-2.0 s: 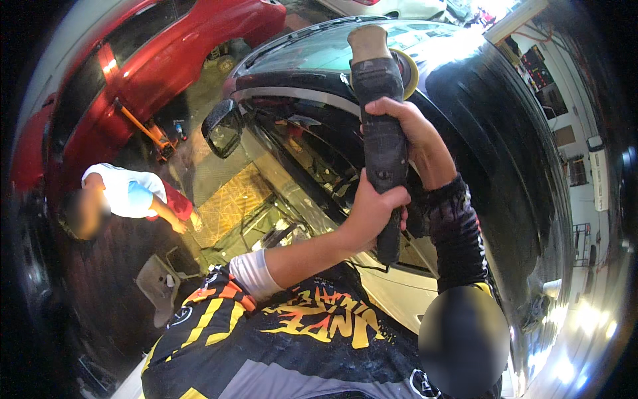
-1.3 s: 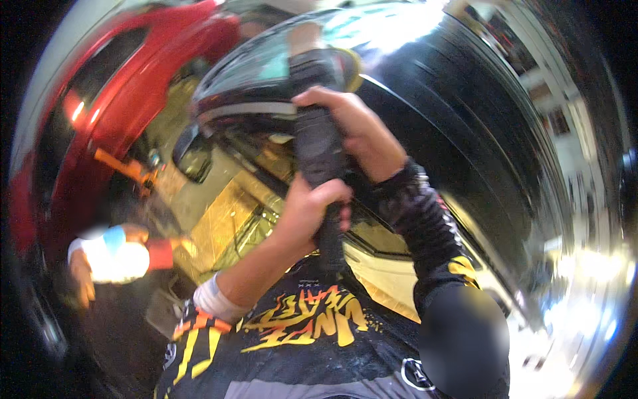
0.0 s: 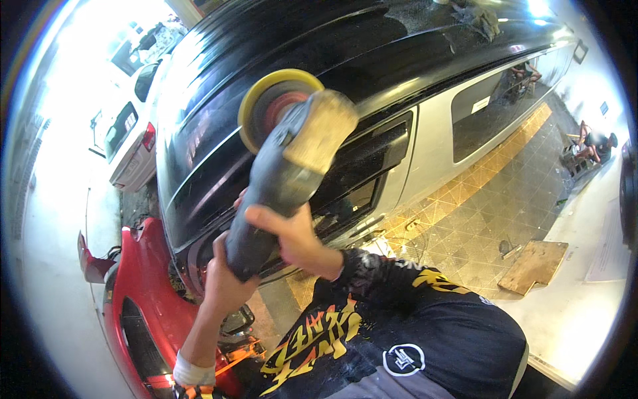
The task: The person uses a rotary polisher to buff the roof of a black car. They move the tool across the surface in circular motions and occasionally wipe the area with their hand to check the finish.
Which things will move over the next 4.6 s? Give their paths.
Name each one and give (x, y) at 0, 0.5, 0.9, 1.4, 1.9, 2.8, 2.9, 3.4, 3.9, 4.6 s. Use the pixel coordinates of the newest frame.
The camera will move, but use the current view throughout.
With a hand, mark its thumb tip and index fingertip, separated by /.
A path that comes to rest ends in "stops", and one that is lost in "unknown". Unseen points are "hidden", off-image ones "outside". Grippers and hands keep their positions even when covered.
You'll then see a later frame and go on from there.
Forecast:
rotary polisher with yellow pad: (284, 175) (353, 141) (428, 100) (255, 220) (263, 208) (336, 158) (285, 195) (218, 245) (411, 108) (248, 217)
left hand: (256, 273)/(230, 231) (288, 231)/(270, 178) (375, 169)/(365, 127) (241, 300)/(215, 270) (243, 291)/(218, 259) (301, 257)/(280, 213) (273, 283)/(249, 244) (245, 321)/(223, 300) (371, 195)/(350, 155) (270, 299)/(242, 270)
right hand: (248, 215)/(251, 189) (340, 163)/(311, 145) (442, 96)/(414, 85) (230, 272)/(221, 246) (239, 256)/(230, 231) (309, 188)/(300, 174) (256, 234)/(255, 213) (205, 287)/(204, 265) (412, 112)/(386, 107) (228, 268)/(228, 241)

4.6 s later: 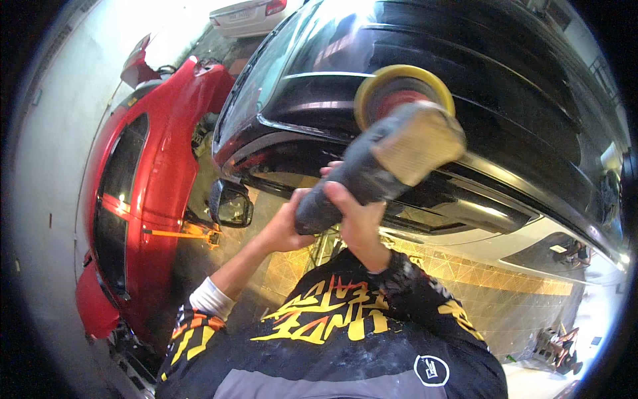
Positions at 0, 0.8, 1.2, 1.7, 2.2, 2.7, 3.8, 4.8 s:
rotary polisher with yellow pad: (379, 160) (442, 172) (571, 236) (466, 191) (333, 165) (550, 227) (215, 219) (213, 227)
left hand: (316, 238)/(316, 192) (355, 239)/(362, 195) (512, 254)/(526, 219) (369, 241)/(385, 195) (301, 277)/(294, 233) (471, 274)/(480, 226) (244, 270)/(248, 229) (228, 259)/(239, 230)
right hand: (327, 188)/(345, 162) (412, 198)/(416, 171) (578, 242)/(567, 217) (448, 208)/(444, 184) (311, 204)/(327, 172) (546, 242)/(528, 214) (611, 163)/(620, 156) (543, 220)/(553, 205)

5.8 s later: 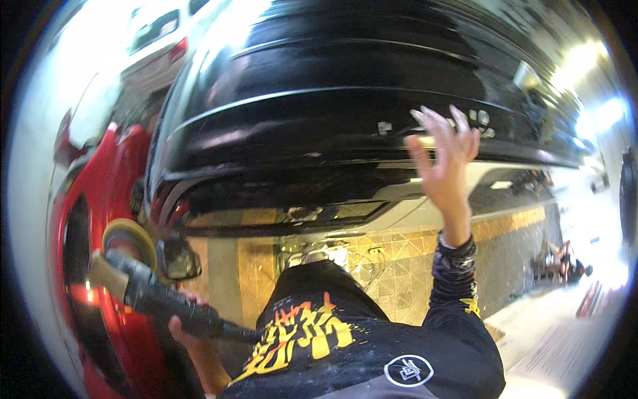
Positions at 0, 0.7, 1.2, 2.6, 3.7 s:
rotary polisher with yellow pad: (152, 291) (149, 305) (142, 292) (194, 265) (175, 251)
left hand: (172, 321)/(176, 287) (180, 336)/(171, 297) (171, 324)/(167, 286) (231, 310)/(204, 282) (211, 297)/(195, 265)
right hand: (407, 141)/(420, 112) (223, 177)/(219, 138) (367, 158)/(413, 133) (355, 175)/(350, 147) (419, 151)/(456, 132)

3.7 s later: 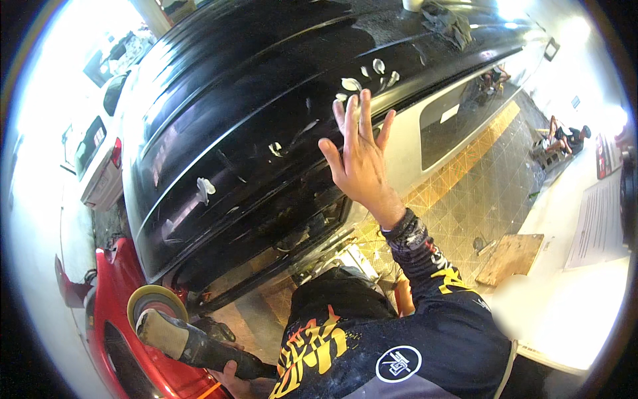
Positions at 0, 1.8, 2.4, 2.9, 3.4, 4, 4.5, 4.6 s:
rotary polisher with yellow pad: (187, 341) (162, 303) (173, 318) (335, 255) (416, 270) (400, 269) stops
left hand: (233, 363)/(210, 343) (211, 329)/(190, 288) (219, 354)/(206, 309) (338, 331)/(311, 274) (354, 325)/(350, 290) (356, 327)/(336, 290) (358, 326)/(338, 284) (358, 326)/(338, 284)
right hand: (322, 143)/(348, 98) (301, 266)/(311, 233) (328, 279)/(333, 256) (321, 336)/(317, 264) (441, 261)/(421, 237) (409, 264)/(394, 244) (406, 268)/(394, 246) (406, 269)/(393, 247)

